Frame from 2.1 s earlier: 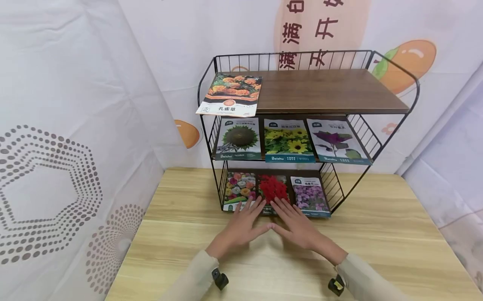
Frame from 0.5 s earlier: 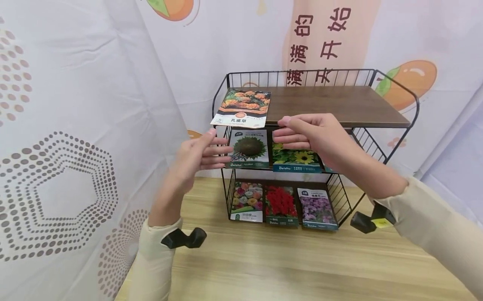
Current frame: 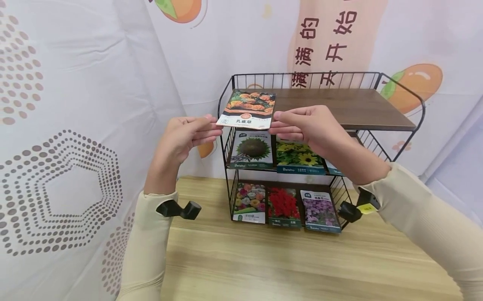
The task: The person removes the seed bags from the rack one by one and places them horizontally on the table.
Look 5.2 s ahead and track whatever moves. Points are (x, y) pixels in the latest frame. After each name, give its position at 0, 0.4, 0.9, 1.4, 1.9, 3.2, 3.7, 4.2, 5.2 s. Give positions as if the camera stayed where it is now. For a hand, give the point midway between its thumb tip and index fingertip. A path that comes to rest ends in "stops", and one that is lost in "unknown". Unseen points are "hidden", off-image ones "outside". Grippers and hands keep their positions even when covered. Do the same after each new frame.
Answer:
orange marigold seed packet: (248, 110) (248, 109) (247, 103) (241, 94) (211, 110) (199, 196) (201, 208) (201, 217) (201, 227)
left hand: (218, 118) (222, 117) (222, 118) (218, 126) (197, 148) (186, 223) (185, 232) (185, 239) (183, 249)
right hand: (280, 114) (272, 118) (273, 120) (269, 121) (247, 140) (220, 214) (219, 227) (218, 235) (216, 248)

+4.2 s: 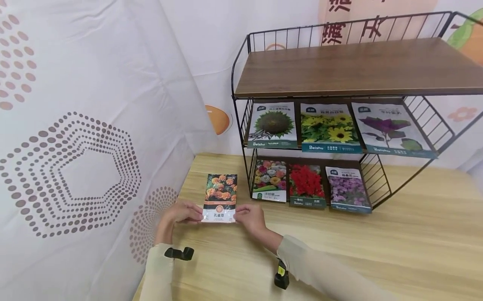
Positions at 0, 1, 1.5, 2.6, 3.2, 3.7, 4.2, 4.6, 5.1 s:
orange marigold seed packet: (220, 198) (221, 207) (220, 211) (219, 216) (218, 217) stops
left hand: (206, 218) (205, 228) (203, 231) (201, 234) (200, 234) (200, 233) (205, 216) (225, 178) (236, 149)
right hand: (238, 216) (237, 228) (235, 231) (233, 237) (233, 239) (234, 239) (233, 226) (233, 198) (264, 150)

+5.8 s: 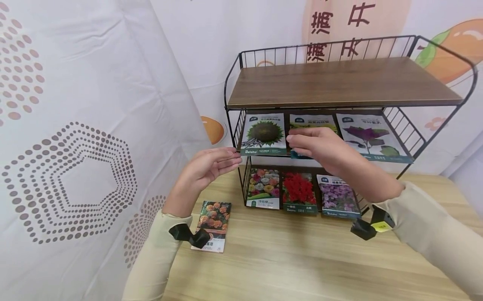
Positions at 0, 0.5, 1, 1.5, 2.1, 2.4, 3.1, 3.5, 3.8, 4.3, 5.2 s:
white seed packet with a large green sunflower head: (265, 134) (265, 134) (265, 136) (266, 139) (266, 140) (265, 140) (265, 140) (265, 138) (265, 140) (261, 146) (259, 169)
left hand: (237, 151) (241, 151) (241, 151) (243, 155) (244, 158) (244, 158) (242, 159) (243, 159) (244, 164) (243, 172) (243, 193)
right hand: (293, 135) (297, 134) (296, 137) (295, 145) (293, 149) (290, 150) (289, 154) (290, 157) (290, 161) (288, 169) (283, 194)

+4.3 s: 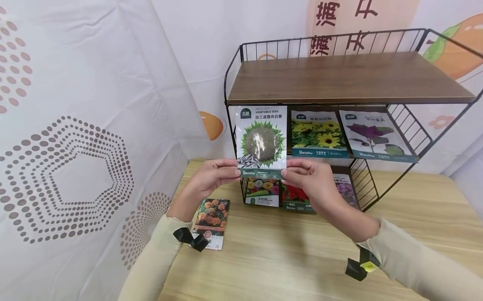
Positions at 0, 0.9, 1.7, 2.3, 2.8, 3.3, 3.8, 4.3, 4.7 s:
white seed packet with a large green sunflower head: (261, 142) (259, 166) (258, 186) (256, 200) (253, 211) (250, 218) (248, 225) (246, 228) (245, 231)
left hand: (242, 169) (243, 192) (243, 209) (241, 224) (237, 233) (234, 241) (231, 246) (230, 249) (228, 251)
right hand: (289, 168) (284, 193) (281, 212) (277, 228) (273, 238) (270, 246) (267, 252) (265, 256) (263, 258)

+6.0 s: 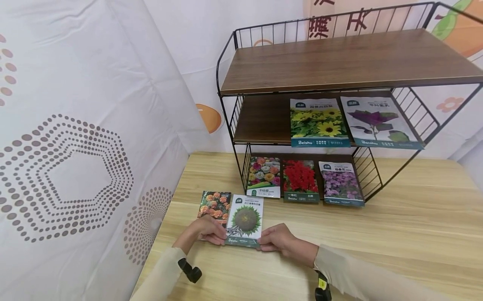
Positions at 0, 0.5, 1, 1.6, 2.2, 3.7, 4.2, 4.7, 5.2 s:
left hand: (230, 238) (231, 239) (230, 240) (230, 241) (230, 241) (250, 215) (279, 177) (286, 149) (289, 145)
right hand: (262, 243) (263, 243) (262, 245) (264, 245) (265, 247) (275, 214) (301, 179) (343, 133) (357, 130)

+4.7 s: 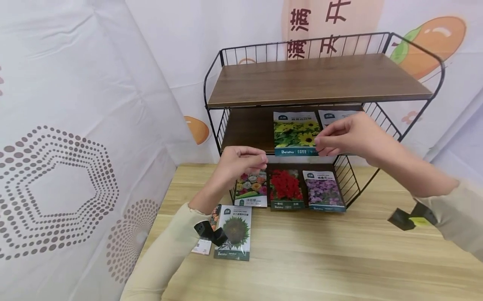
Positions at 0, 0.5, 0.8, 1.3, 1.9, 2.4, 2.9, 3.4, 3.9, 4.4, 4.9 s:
left hand: (270, 157) (273, 153) (274, 151) (278, 151) (281, 148) (284, 149) (282, 148) (281, 148) (280, 148) (277, 150) (272, 157)
right hand: (320, 141) (332, 138) (332, 139) (330, 140) (330, 141) (332, 140) (333, 140) (332, 140) (331, 140) (327, 143) (321, 154)

